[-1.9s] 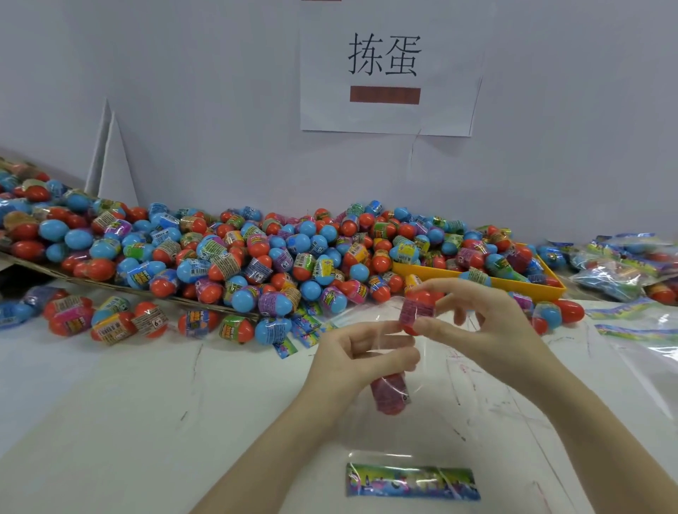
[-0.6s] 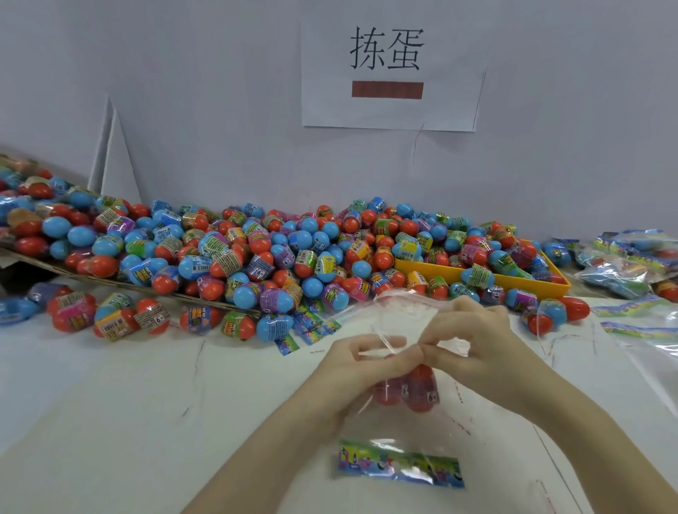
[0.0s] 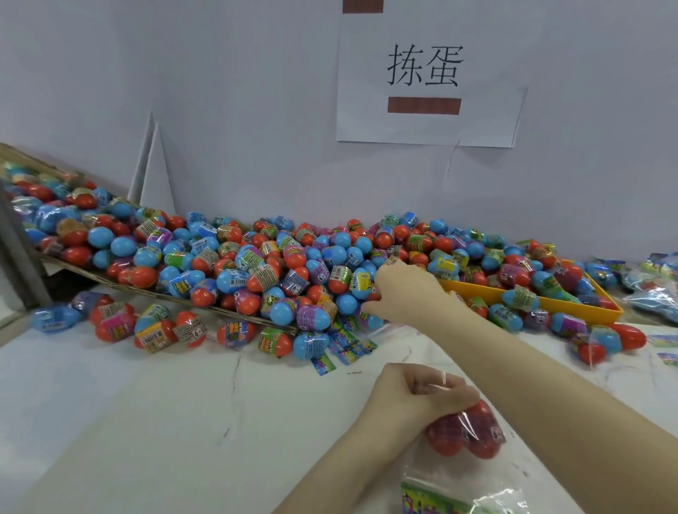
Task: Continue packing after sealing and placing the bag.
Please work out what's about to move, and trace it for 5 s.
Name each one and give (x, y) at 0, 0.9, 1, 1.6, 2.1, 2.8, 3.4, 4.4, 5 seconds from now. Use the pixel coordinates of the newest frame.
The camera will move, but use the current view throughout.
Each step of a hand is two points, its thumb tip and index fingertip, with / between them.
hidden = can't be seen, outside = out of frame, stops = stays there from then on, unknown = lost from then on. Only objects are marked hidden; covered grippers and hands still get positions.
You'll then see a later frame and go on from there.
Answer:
clear plastic bag with colorful header: (462, 450) (467, 447) (469, 452) (468, 446) (472, 454) (472, 455) (453, 447) (454, 428) (455, 431)
red toy egg with purple label: (446, 432) (450, 438) (450, 444) (450, 441) (452, 454) (455, 468) (436, 460) (432, 442) (431, 444)
red toy egg with purple label: (481, 429) (489, 436) (490, 444) (490, 448) (493, 456) (493, 465) (476, 463) (470, 440) (467, 444)
blue toy egg with purple label: (371, 317) (483, 330) (481, 341) (484, 350) (468, 371) (462, 404) (446, 402) (443, 386) (440, 391)
red toy egg with pink label: (421, 320) (421, 320) (421, 320) (421, 320) (421, 320) (421, 320) (406, 321) (503, 397) (504, 400)
left hand: (487, 402)/(481, 397) (484, 403)/(479, 370) (486, 403)/(480, 369) (469, 351)/(493, 366) (493, 395)/(493, 376) (496, 395)/(495, 380) (477, 393)/(469, 371) (458, 372)/(473, 352) (456, 372)/(469, 357)
right hand: (362, 294)/(389, 294) (456, 344)/(471, 316) (455, 356)/(464, 325) (459, 349)/(470, 323) (473, 369)/(460, 345) (454, 351)/(448, 360) (406, 321)/(389, 308) (462, 373)/(466, 358) (471, 371)/(475, 308)

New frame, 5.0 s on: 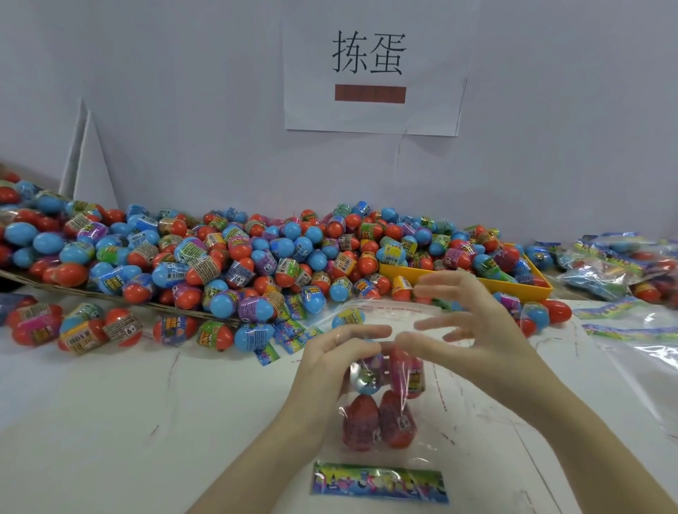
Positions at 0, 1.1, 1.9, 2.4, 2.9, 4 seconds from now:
clear plastic bag with colorful header: (382, 408) (400, 427) (397, 435) (411, 411) (401, 407) (387, 405)
red toy egg with purple label: (362, 423) (383, 446) (378, 450) (391, 431) (377, 425) (366, 421)
red toy egg with purple label: (396, 420) (420, 445) (414, 446) (422, 424) (411, 420) (400, 419)
blue toy egg with purple label: (369, 371) (396, 391) (391, 394) (394, 373) (386, 370) (367, 367)
red toy egg with pink label: (407, 372) (423, 403) (416, 399) (422, 370) (414, 369) (408, 370)
left hand: (387, 352)/(401, 336) (375, 333)/(400, 328) (386, 337)/(408, 347) (357, 325)/(386, 326) (346, 318)/(374, 319) (378, 338)/(379, 338)
right hand: (392, 348)/(404, 288) (383, 314)/(383, 308) (390, 313)/(392, 327) (577, 281)/(565, 299) (577, 309)/(588, 269) (402, 344)/(384, 333)

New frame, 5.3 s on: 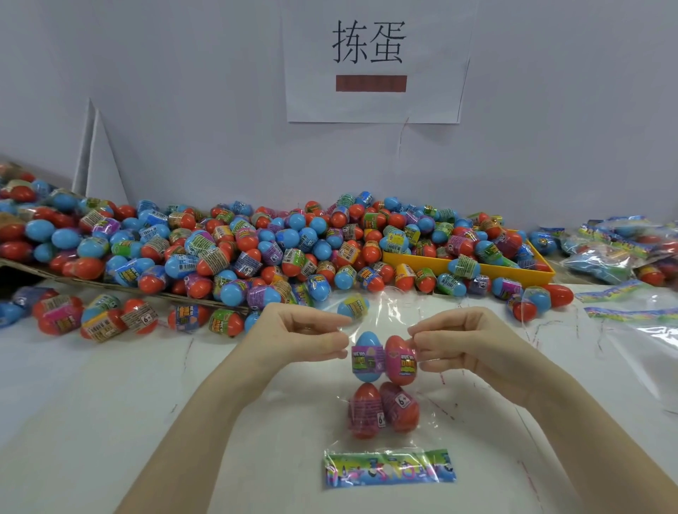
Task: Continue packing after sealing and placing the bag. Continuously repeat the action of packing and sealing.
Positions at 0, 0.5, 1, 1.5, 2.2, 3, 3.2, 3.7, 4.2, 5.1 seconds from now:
clear plastic bag with colorful header: (387, 394) (378, 397) (376, 408) (375, 408) (372, 409) (364, 373) (367, 370) outside stops
red toy egg with purple label: (366, 410) (361, 408) (355, 419) (354, 419) (351, 417) (346, 385) (352, 382) hidden hidden hidden
red toy egg with purple label: (399, 407) (395, 405) (391, 417) (389, 419) (387, 419) (382, 381) (390, 382) hidden hidden hidden
blue toy egg with purple label: (367, 356) (364, 354) (357, 362) (356, 363) (358, 363) (349, 330) (355, 329) hidden hidden hidden
red toy egg with pink label: (400, 359) (396, 359) (391, 369) (389, 371) (391, 376) (384, 332) (390, 331) hidden hidden hidden
left hand: (347, 342)/(355, 323) (337, 353)/(343, 332) (321, 355)/(329, 352) (354, 365)/(340, 349) (348, 362)/(342, 347) (353, 349)/(356, 344) (351, 338)/(353, 344) (300, 272)/(323, 283) (322, 290)/(331, 302) (324, 294)/(334, 302)
right hand: (417, 347)/(403, 340) (419, 341)/(414, 341) (412, 349)/(412, 355) (414, 355)/(414, 360) (373, 352)/(372, 319) (395, 334)/(368, 320) (375, 353)/(354, 340) (596, 226)/(586, 234) (627, 360)/(649, 369) (645, 355)/(662, 363)

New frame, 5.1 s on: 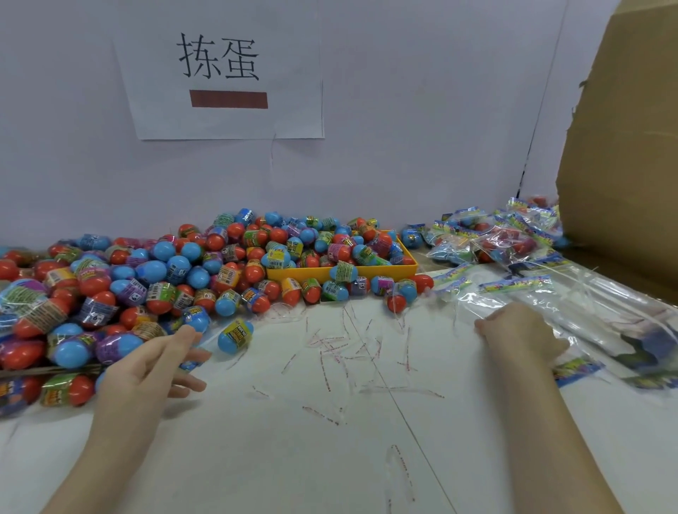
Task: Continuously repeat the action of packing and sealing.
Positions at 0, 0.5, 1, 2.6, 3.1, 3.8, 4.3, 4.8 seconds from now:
clear plastic bag with colorful header: (514, 307) (514, 310) (511, 320) (224, 404) (228, 395) (234, 381) (241, 402) (224, 303)
clear plastic bag with colorful header: hidden (502, 323) (493, 334) (283, 340) (263, 351) hidden hidden (288, 386)
left hand: (186, 332)/(206, 336) (189, 325)/(207, 334) (195, 325)/(211, 341) (212, 348)/(234, 345) unknown
right hand: (485, 320)/(497, 324) (490, 317)/(516, 322) (515, 323)/(536, 321) (298, 305)/(252, 282) (266, 377)/(267, 363) (245, 325)/(232, 334) (244, 342)/(242, 339) (169, 401)/(212, 303)

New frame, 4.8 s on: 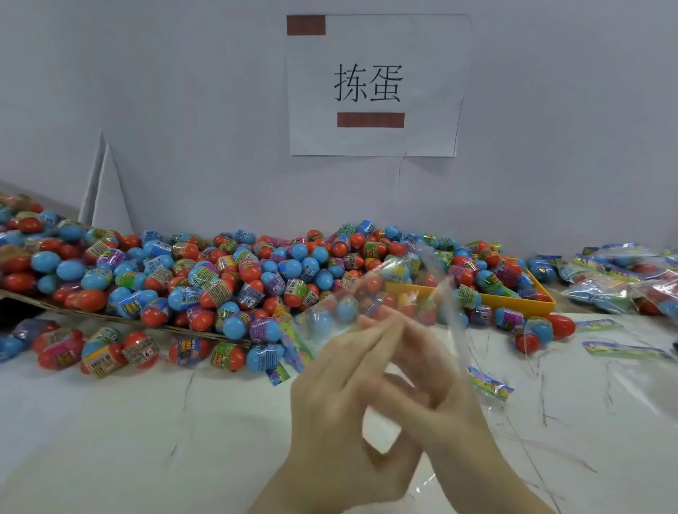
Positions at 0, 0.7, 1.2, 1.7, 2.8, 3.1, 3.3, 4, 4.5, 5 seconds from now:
clear plastic bag with colorful header: (381, 313) (384, 423) (353, 392) (384, 408) (396, 414) (399, 429) (402, 431) (385, 402) (398, 425) (395, 419)
blue toy egg with yellow label: (356, 339) (356, 339) (351, 337) (426, 296) (451, 293) (443, 295) (431, 299) (429, 294) (423, 305) (411, 327)
left hand: (414, 384)/(408, 317) (380, 365)/(380, 372) (339, 345)/(334, 340) (374, 349)/(372, 366) (388, 356)/(382, 355) (394, 363)/(389, 346) (409, 360)/(403, 346) (421, 318)/(429, 322) (395, 346)/(407, 331) (399, 352)/(410, 322)
right hand: (337, 393)/(366, 310) (401, 316)/(405, 333) (352, 341)/(343, 342) (415, 329)/(419, 276) (454, 283)/(433, 276) (458, 296)/(423, 282) (428, 301)/(406, 288) (444, 295)/(417, 275) (420, 302)/(418, 278) (410, 323)/(402, 303)

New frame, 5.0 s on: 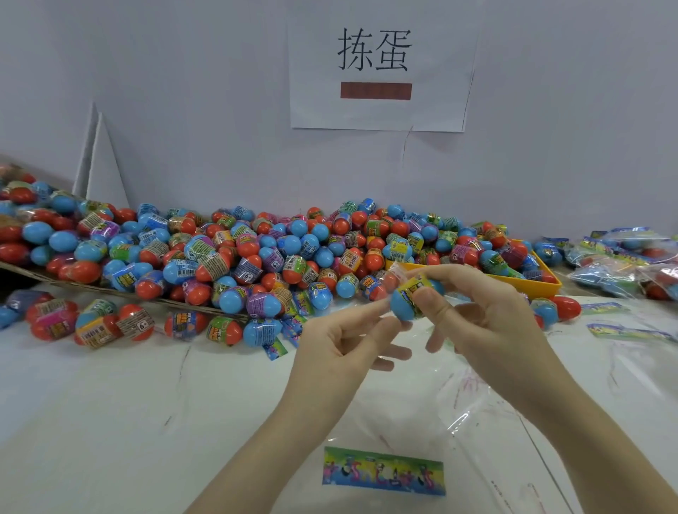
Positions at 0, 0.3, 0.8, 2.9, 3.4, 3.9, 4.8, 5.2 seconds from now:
clear plastic bag with colorful header: (394, 392) (395, 402) (400, 395) hidden (394, 398) (389, 387) (392, 381) (409, 376)
blue toy egg with yellow label: (414, 298) (407, 306) (399, 333) hidden (381, 385) (385, 393) (379, 370) (393, 365)
blue toy egg with purple label: hidden hidden hidden hidden hidden (265, 259) (429, 265) (459, 294)
left hand: (401, 324)/(413, 295) (414, 332)/(427, 309) (416, 326)/(421, 297) unknown
right hand: (413, 294)/(405, 275) (413, 298)/(411, 285) (391, 312)/(383, 302) unknown

